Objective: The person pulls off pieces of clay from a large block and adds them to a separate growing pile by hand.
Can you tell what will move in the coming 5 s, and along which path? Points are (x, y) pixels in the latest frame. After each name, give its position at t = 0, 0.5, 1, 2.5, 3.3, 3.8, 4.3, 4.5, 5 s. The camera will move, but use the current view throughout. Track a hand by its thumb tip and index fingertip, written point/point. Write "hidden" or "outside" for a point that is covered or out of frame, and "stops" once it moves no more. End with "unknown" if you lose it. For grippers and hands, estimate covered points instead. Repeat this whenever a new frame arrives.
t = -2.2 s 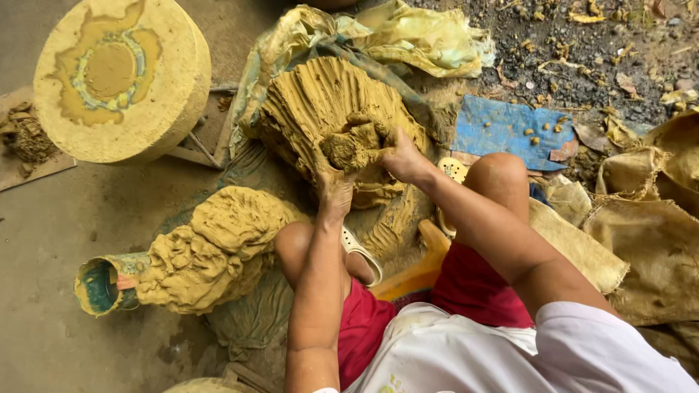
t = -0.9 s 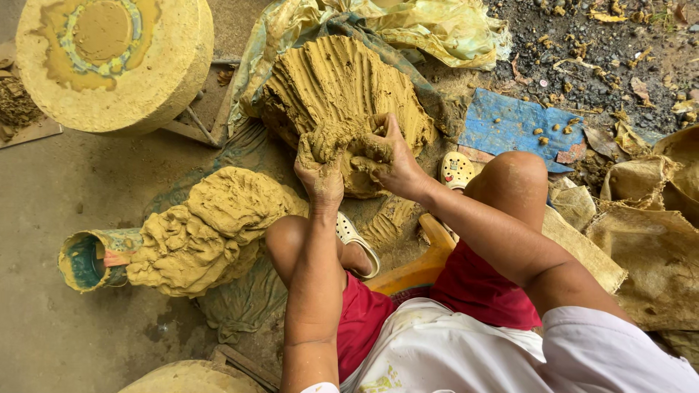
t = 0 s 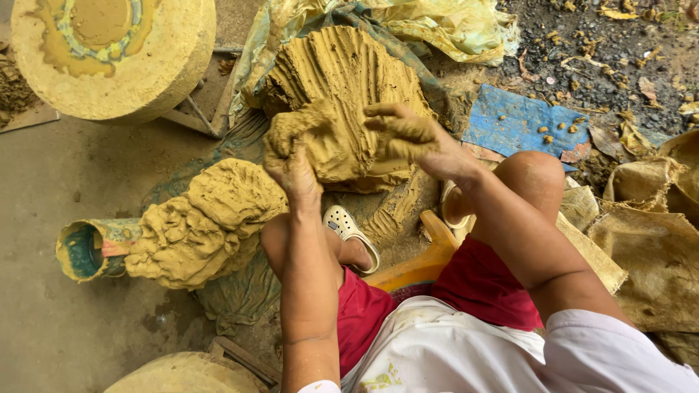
lump of ochre clay: (322, 140) (310, 143) (364, 129) (347, 151) (356, 149) (346, 157) stops
left hand: (302, 136)/(291, 129) (296, 139)/(279, 130) (320, 154)/(287, 108) (335, 148)/(333, 131) (323, 145)/(336, 152) (318, 137)/(336, 124) (332, 142)/(343, 133) (324, 137)/(339, 124) (305, 142)/(317, 129)
right hand: (381, 153)/(372, 132) (437, 89)/(444, 63) (387, 144)/(409, 99) (370, 161)/(359, 141) (370, 146)/(362, 130) (359, 172)/(343, 143) (369, 178)/(357, 153) (359, 178)/(350, 144) (366, 179)/(357, 135)

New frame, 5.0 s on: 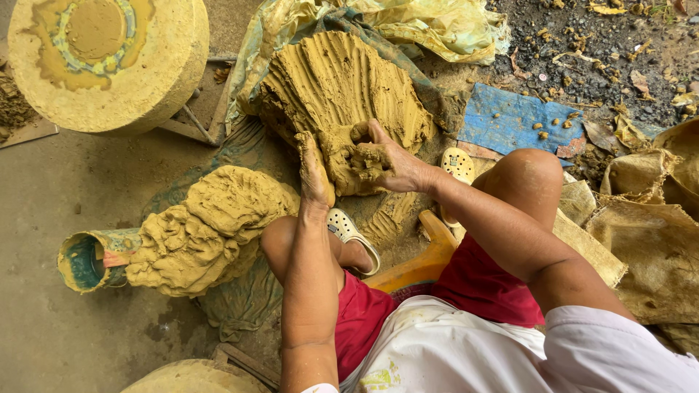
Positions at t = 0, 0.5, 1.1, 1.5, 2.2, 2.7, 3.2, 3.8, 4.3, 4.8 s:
lump of ochre clay: (347, 160) (339, 157) (326, 159) (337, 162) (366, 151) (344, 160) (365, 141) (364, 148) (358, 142) (376, 147)
left hand: (306, 148)/(318, 135) (294, 150)/(303, 129) (260, 148)/(291, 121) (261, 154)/(298, 120) (360, 162)/(355, 137) (321, 147)/(308, 137) (349, 154)/(303, 122) (358, 149)/(355, 142) (335, 142)/(342, 136) (360, 163)/(319, 117)
right hand: (366, 183)/(356, 140) (393, 146)/(370, 135) (401, 128)/(387, 125) (441, 81)/(459, 28) (369, 163)/(375, 118) (375, 163)/(382, 92) (386, 130)/(392, 112) (376, 152)/(381, 103) (361, 155)/(371, 115) (385, 130)/(413, 111)

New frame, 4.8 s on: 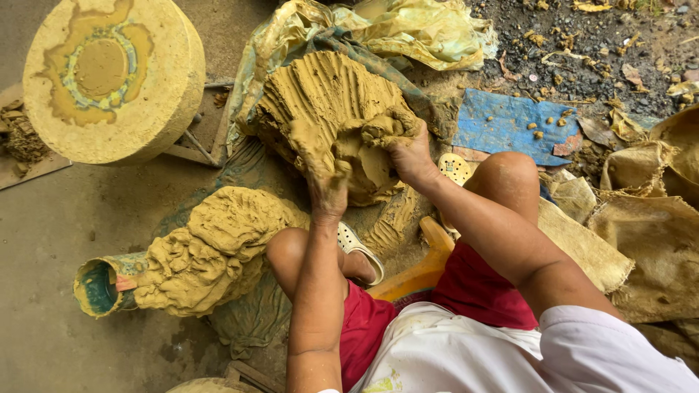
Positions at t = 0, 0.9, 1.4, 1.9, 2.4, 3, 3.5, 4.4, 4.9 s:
lump of ochre clay: (366, 153) (369, 142) (372, 139) (356, 158) (342, 154) (315, 158) (315, 149) (335, 160) (345, 159)
left hand: (348, 170)/(308, 128) (374, 172)/(328, 144) (365, 175)/(336, 133) (339, 152)/(342, 153) (312, 151)/(323, 160) (284, 162)/(282, 151) (303, 158)/(288, 150) (312, 155)/(307, 144) (324, 153)/(319, 149)
right hand: (375, 135)/(402, 114) (387, 127)/(409, 104) (379, 126)/(394, 108) (366, 160)/(364, 104) (351, 164)/(360, 127) (350, 161)/(350, 123) (335, 179)/(337, 157) (430, 141)/(423, 131) (392, 155)/(381, 147)

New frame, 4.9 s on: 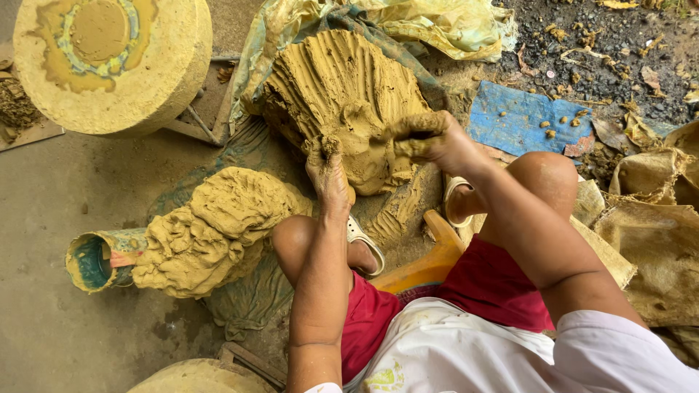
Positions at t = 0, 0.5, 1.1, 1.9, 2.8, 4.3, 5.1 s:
lump of ochre clay: (358, 151) (361, 153) (353, 152) (358, 155) (379, 143) (352, 139) (379, 167)
left hand: (338, 143)/(333, 138) (320, 156)/(304, 138) (311, 145)/(324, 127) (315, 151)/(320, 131) (342, 149)/(356, 134) (304, 158)/(323, 137) (356, 153)/(349, 126)
right hand: (408, 150)/(398, 142) (399, 130)/(390, 119) (369, 178)/(355, 156) (401, 167)/(392, 158) (389, 132)/(389, 108) (370, 186)/(370, 166) (384, 149)/(379, 133)

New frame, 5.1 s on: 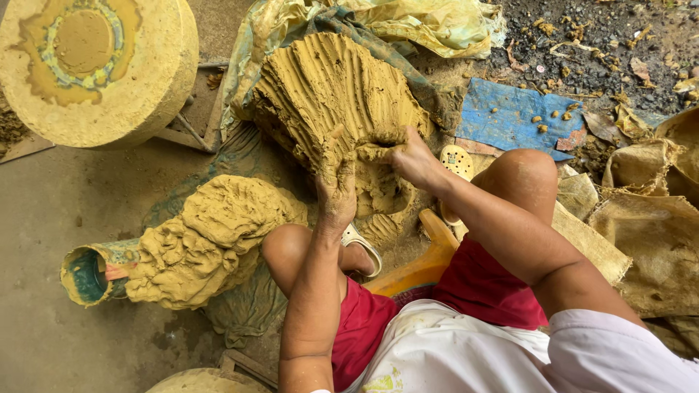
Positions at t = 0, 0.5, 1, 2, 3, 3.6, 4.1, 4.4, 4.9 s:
lump of ochre clay: (371, 169) (350, 170) (348, 165) (342, 161) (367, 142) (357, 139) (375, 138) (375, 140) (365, 149)
left hand: (347, 157)/(339, 130) (321, 152)/(316, 130) (328, 156)/(323, 129) (293, 151)/(291, 126) (351, 185)/(309, 129) (335, 154)/(327, 143) (373, 173)/(314, 123) (380, 170)/(340, 138) (342, 148)/(343, 146)
right hand: (376, 151)/(370, 135) (372, 186)/(352, 164) (366, 186)/(352, 164) (434, 165)/(420, 168) (394, 117)/(399, 103) (373, 176)/(387, 112) (389, 137)/(409, 105) (384, 135)/(384, 104) (382, 144)/(397, 76)

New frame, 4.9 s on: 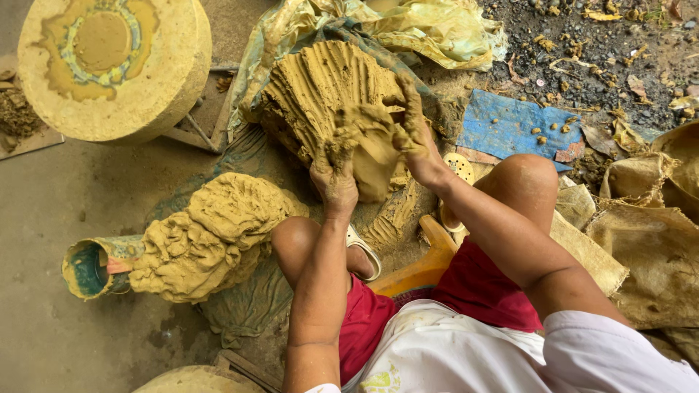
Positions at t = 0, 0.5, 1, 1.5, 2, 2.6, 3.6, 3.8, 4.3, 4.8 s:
lump of ochre clay: (367, 151) (363, 136) (362, 149) (345, 146) (374, 151) (350, 161) (364, 138) (369, 141) (372, 148) (363, 160)
left hand: (344, 150)/(345, 149) (344, 148)/(338, 127) (356, 161)/(336, 144) (329, 156)/(330, 142) (351, 159)/(326, 136) (321, 152)/(325, 148) (361, 159)/(307, 127) (358, 152)/(337, 126) (360, 163)/(342, 133) (348, 151)/(346, 145)
right hand: (384, 146)/(399, 80) (378, 141)/(394, 114) (384, 141)/(378, 118) (355, 176)/(372, 91) (385, 133)/(378, 121) (363, 170)/(379, 82) (379, 142)/(407, 121) (380, 142)/(400, 121) (380, 146)/(396, 116) (392, 164)/(382, 115)

